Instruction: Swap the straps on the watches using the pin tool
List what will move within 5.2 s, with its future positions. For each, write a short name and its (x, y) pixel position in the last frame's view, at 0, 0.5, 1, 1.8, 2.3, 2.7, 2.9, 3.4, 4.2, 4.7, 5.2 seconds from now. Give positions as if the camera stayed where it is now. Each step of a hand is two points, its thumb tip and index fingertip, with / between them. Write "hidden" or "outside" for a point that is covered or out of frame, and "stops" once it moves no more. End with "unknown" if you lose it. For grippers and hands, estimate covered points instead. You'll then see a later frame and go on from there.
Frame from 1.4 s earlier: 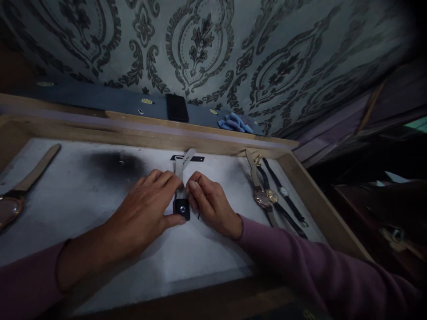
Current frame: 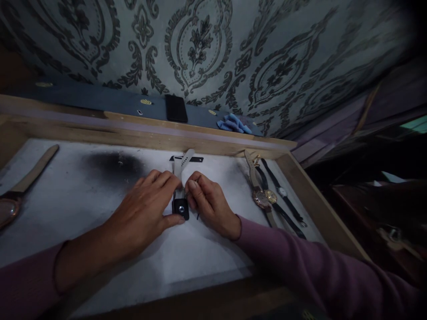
right hand: (189, 182)/(187, 193) (185, 188)/(187, 199) (188, 183)/(187, 196) (186, 184)/(186, 196) (183, 186)/(185, 198) (186, 183)/(186, 196) (186, 183)/(186, 197) (185, 183)/(184, 196) (183, 183)/(182, 196) (182, 186)/(183, 199) (180, 188)/(182, 199)

